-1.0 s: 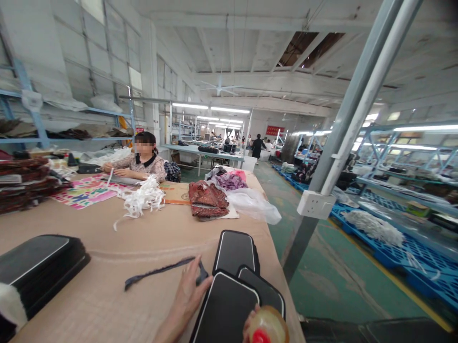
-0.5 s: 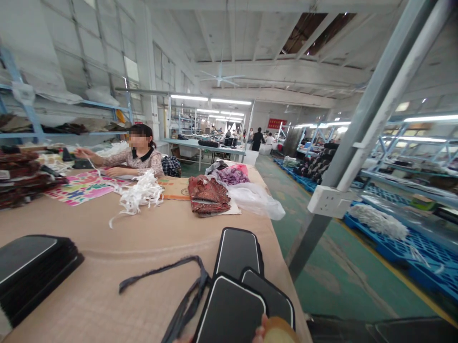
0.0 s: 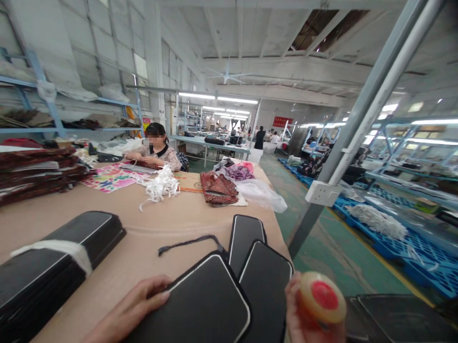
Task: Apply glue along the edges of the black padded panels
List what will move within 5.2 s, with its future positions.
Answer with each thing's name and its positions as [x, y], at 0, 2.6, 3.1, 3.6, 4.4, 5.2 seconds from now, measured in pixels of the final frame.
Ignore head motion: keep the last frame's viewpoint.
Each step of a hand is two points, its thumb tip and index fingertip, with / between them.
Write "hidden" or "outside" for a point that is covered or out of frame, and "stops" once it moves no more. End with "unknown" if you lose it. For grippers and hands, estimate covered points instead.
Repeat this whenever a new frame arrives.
glue squeeze bottle with red nozzle: [321, 298] [247, 275] outside outside [283, 309] [266, 342]
black padded panel with white trim: [200, 310] hidden outside outside outside outside
right hand: [334, 305]/[311, 281] [257, 286]/[254, 259] outside unknown

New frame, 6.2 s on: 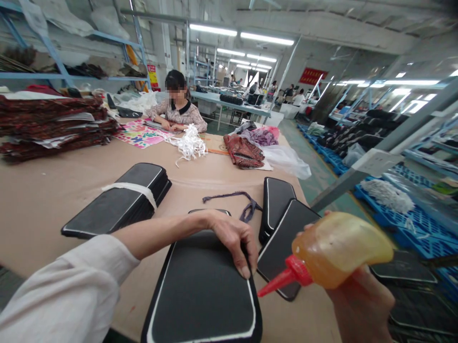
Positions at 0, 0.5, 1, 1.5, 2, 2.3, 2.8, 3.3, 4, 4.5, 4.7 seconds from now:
glue squeeze bottle with red nozzle: [335, 251] [321, 248] [318, 248] [326, 255] [337, 263] [341, 268] [335, 268] [326, 269] [328, 274] [322, 273] [318, 272]
black padded panel with white trim: [204, 286] [201, 288] [199, 290] [201, 280] [204, 267] [204, 264] [201, 265] [199, 265] [206, 261] [205, 255] [203, 255]
left hand: [245, 278]/[250, 283] [242, 284]/[247, 287] [241, 281]/[246, 286] [240, 268]/[245, 272] [236, 247]/[238, 247] [234, 238]/[234, 239] [232, 236]/[228, 237] [232, 235]/[226, 237] [235, 232]/[229, 235] [231, 228]/[225, 231] [230, 227]/[224, 229]
right hand: [354, 255]/[334, 224] [336, 254]/[323, 221] [332, 255]/[319, 219] [341, 266]/[331, 236] [342, 276]/[347, 257] [347, 283]/[368, 264] [337, 279]/[359, 261] [330, 278]/[342, 264] [333, 287]/[342, 268] [327, 287]/[334, 267] [322, 284]/[331, 267]

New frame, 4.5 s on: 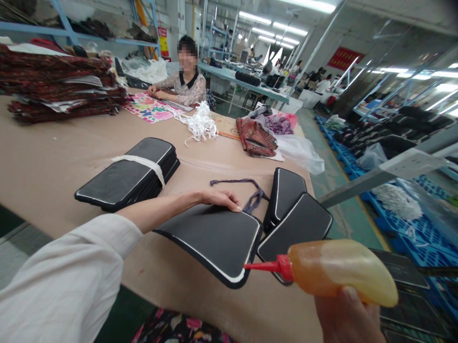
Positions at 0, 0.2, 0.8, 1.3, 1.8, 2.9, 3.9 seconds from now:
glue squeeze bottle with red nozzle: [336, 270] [334, 269] [337, 274] [342, 277] [333, 260] [320, 243] [319, 245]
black padded panel with white trim: [213, 236] [212, 236] [209, 230] [209, 224] [210, 232] [201, 255] [196, 256]
left hand: [243, 214]/[235, 215] [241, 212]/[234, 214] [236, 205]/[229, 208] [233, 195]/[226, 200] [231, 195]/[224, 199] [203, 225]/[213, 210] [206, 217]/[214, 203]
right hand: [342, 284]/[350, 266] [339, 282]/[348, 266] [337, 286]/[366, 273] [335, 276]/[375, 280] [331, 259]/[358, 255] [328, 245]/[333, 236] [323, 246]/[331, 240]

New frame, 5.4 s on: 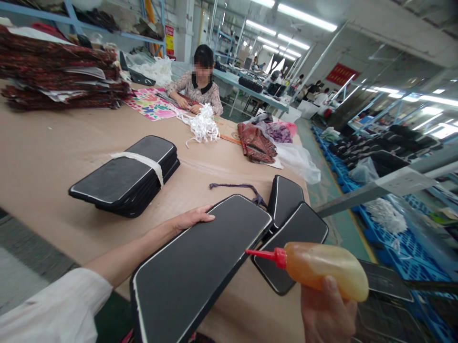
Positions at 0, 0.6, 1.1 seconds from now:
black padded panel with white trim: [202, 264] [207, 261] [212, 256]
left hand: [215, 217]/[222, 208] [220, 215]/[227, 205] [224, 212]/[229, 204]
right hand: [326, 273]/[335, 260] [327, 279]/[338, 266] [325, 282]/[335, 270]

